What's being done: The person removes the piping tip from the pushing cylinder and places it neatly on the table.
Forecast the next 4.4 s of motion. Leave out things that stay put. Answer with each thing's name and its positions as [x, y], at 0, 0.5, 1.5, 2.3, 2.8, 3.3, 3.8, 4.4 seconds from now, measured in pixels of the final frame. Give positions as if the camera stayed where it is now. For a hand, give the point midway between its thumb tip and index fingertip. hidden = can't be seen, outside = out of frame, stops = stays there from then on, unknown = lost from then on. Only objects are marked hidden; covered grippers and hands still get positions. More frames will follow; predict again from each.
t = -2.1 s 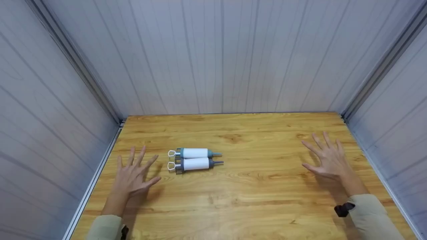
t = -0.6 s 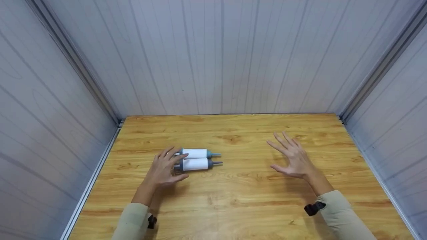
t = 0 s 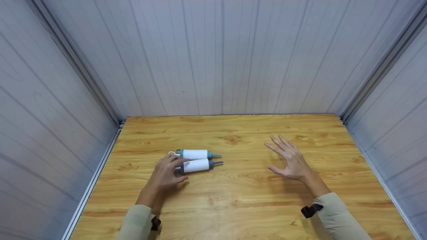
white piping cylinder with gray end: [195, 166] [196, 169] [197, 169] [202, 165] [208, 161] [215, 157] [223, 156] [228, 161]
gray piping tip with collar: [213, 163] [215, 166] [217, 167] [222, 161] [228, 158] [234, 154] [244, 156] [249, 161]
left hand: [187, 168] [185, 170] [186, 171] [190, 167] [195, 163] [202, 159] [211, 158] [215, 162]
right hand: [265, 154] [267, 152] [268, 154] [262, 155] [259, 157] [253, 155] [249, 155] [244, 160]

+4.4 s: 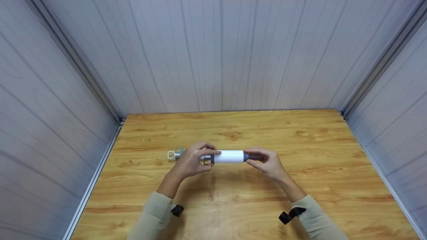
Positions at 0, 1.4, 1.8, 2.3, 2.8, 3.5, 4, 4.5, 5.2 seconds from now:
left hand: [215, 158] [219, 161] [221, 161] stops

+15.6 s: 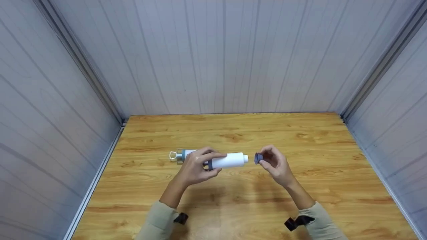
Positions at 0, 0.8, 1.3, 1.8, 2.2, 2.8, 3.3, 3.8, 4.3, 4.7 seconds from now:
white piping cylinder with gray end: [227, 160] [223, 162] [220, 167] [217, 170] [216, 169] [216, 169] [220, 172] stops
gray piping tip with collar: [259, 158] [259, 159] [259, 160] [260, 161] [258, 160] [259, 161] [257, 161] [256, 163] [254, 160] [250, 159]
left hand: [221, 161] [219, 163] [216, 166] [212, 169] [211, 169] [210, 169] [212, 169] [215, 164] [220, 160] [225, 157]
right hand: [257, 156] [258, 157] [258, 159] [258, 159] [258, 159] [258, 159] [256, 160] [255, 161] [251, 160] [248, 158]

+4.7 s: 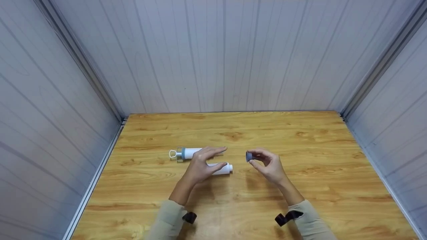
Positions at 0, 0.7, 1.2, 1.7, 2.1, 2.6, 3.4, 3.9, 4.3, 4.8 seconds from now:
gray piping tip with collar: [250, 157] [244, 154] [242, 153] [241, 153] [240, 153] stops
left hand: [225, 155] [234, 152] stops
right hand: [248, 156] [242, 153] stops

